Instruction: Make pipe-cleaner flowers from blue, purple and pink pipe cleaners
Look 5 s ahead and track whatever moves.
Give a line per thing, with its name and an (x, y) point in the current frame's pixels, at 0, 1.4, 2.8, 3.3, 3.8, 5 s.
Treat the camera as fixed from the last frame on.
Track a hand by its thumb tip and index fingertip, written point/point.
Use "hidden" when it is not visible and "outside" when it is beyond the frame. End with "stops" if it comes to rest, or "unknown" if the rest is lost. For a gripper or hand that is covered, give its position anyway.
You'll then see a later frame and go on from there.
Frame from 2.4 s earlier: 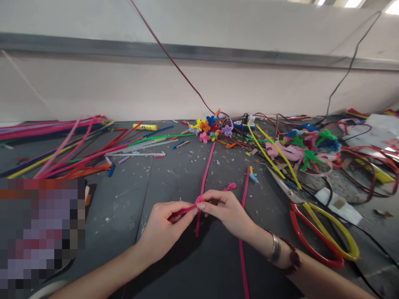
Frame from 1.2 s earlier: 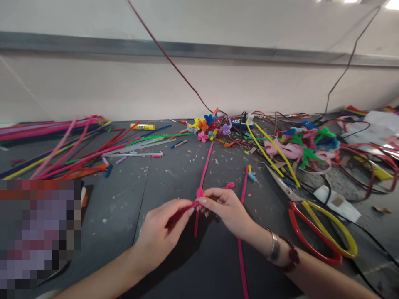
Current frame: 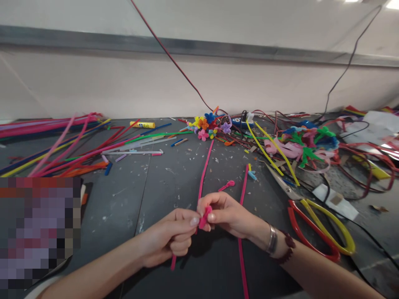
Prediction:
short pink pipe cleaner: (199, 223) (197, 197) (193, 208) (190, 205) (183, 219) (202, 216)
left hand: (200, 218)/(204, 233) (193, 206)/(199, 203) (192, 208)/(195, 205) (194, 202)/(197, 197) (193, 210)/(198, 201) (195, 199)/(198, 199)
right hand: (207, 219)/(202, 217) (199, 197)/(199, 203) (198, 211)/(196, 220) (206, 209)/(200, 204) (205, 206)/(199, 209) (197, 212)/(195, 221)

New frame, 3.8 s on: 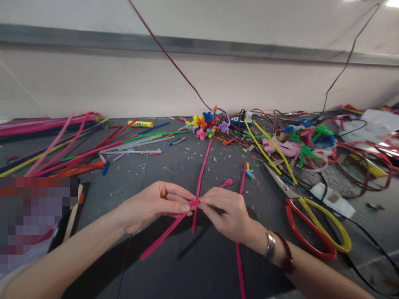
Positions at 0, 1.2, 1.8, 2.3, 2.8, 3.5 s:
short pink pipe cleaner: (180, 218) (199, 215) (199, 217) (199, 220) (193, 214) (204, 218)
left hand: (190, 209)/(195, 200) (191, 198)/(195, 198) (192, 206)/(187, 204) (189, 206)/(186, 202) (194, 210)/(188, 209) (189, 211)/(195, 213)
right hand: (202, 205)/(196, 208) (194, 211)/(192, 220) (191, 216)/(190, 219) (196, 215)/(192, 217) (192, 218)/(192, 223) (195, 213)/(196, 219)

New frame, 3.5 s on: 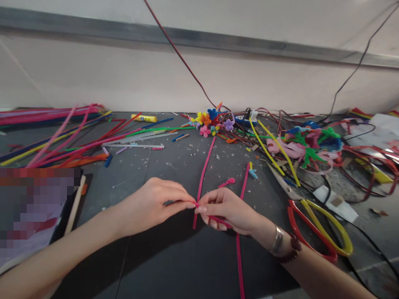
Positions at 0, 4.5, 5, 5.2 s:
short pink pipe cleaner: (207, 214) (229, 189) stops
scissors with red and yellow handles: (303, 208) (324, 222) (320, 221) (320, 221)
left hand: (192, 206)/(198, 209) (166, 177)/(173, 165) (208, 243)/(227, 239) (209, 254)/(228, 251)
right hand: (198, 209)/(198, 215) (314, 226)/(326, 240) (238, 289)/(237, 288) unknown

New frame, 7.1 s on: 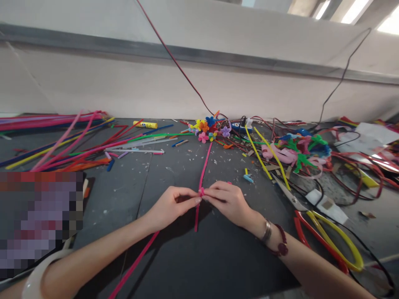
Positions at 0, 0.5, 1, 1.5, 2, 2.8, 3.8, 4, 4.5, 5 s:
long pink pipe cleaner: (153, 238) (182, 207) (152, 241) (134, 250) (183, 207) (181, 210) (150, 239) (151, 240) (194, 246) (209, 249)
left hand: (202, 199)/(203, 203) (201, 203)/(198, 215) (201, 215)/(197, 230) (202, 217)/(198, 227) (196, 203)/(202, 207) (196, 205)/(205, 197) (201, 205)/(198, 210) (200, 202)/(198, 209) (201, 213)/(198, 211) (201, 212)/(196, 209)
right hand: (207, 198)/(200, 195) (205, 208)/(200, 203) (202, 218)/(194, 209) (199, 213)/(201, 216) (201, 199)/(200, 200) (206, 201)/(205, 210) (205, 205)/(199, 203) (208, 205)/(201, 202) (206, 205)/(202, 206) (200, 208)/(196, 214)

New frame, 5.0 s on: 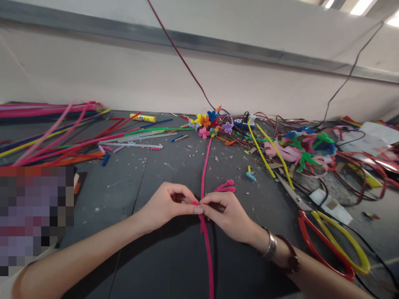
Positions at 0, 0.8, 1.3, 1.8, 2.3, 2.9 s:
long pink pipe cleaner: (209, 251) (245, 244) (247, 244) (206, 210) (251, 240) (251, 241)
left hand: (202, 212)/(197, 208) (199, 197)/(197, 193) (199, 199)/(194, 197) (201, 198)/(194, 198) (199, 200)/(202, 203) (201, 197)/(203, 197)
right hand: (201, 208)/(197, 214) (199, 210)/(197, 208) (202, 209)/(204, 216) (203, 211)/(201, 214) (203, 204)/(203, 209) (206, 198)/(204, 201)

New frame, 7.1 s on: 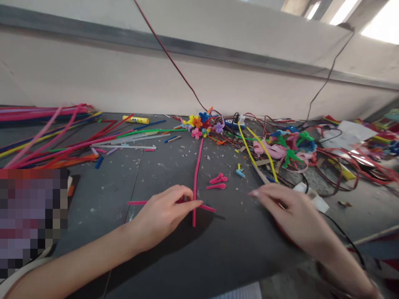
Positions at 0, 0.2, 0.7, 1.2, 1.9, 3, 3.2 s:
long pink pipe cleaner: (173, 203) (173, 202) (168, 224) (163, 227) (162, 234) (179, 202) (191, 198)
left hand: (188, 206)/(202, 204) (189, 209)/(200, 209) (194, 200)/(200, 200) (194, 202)/(193, 213) (198, 217)/(194, 230) (187, 203)/(192, 203) (187, 203)/(189, 206)

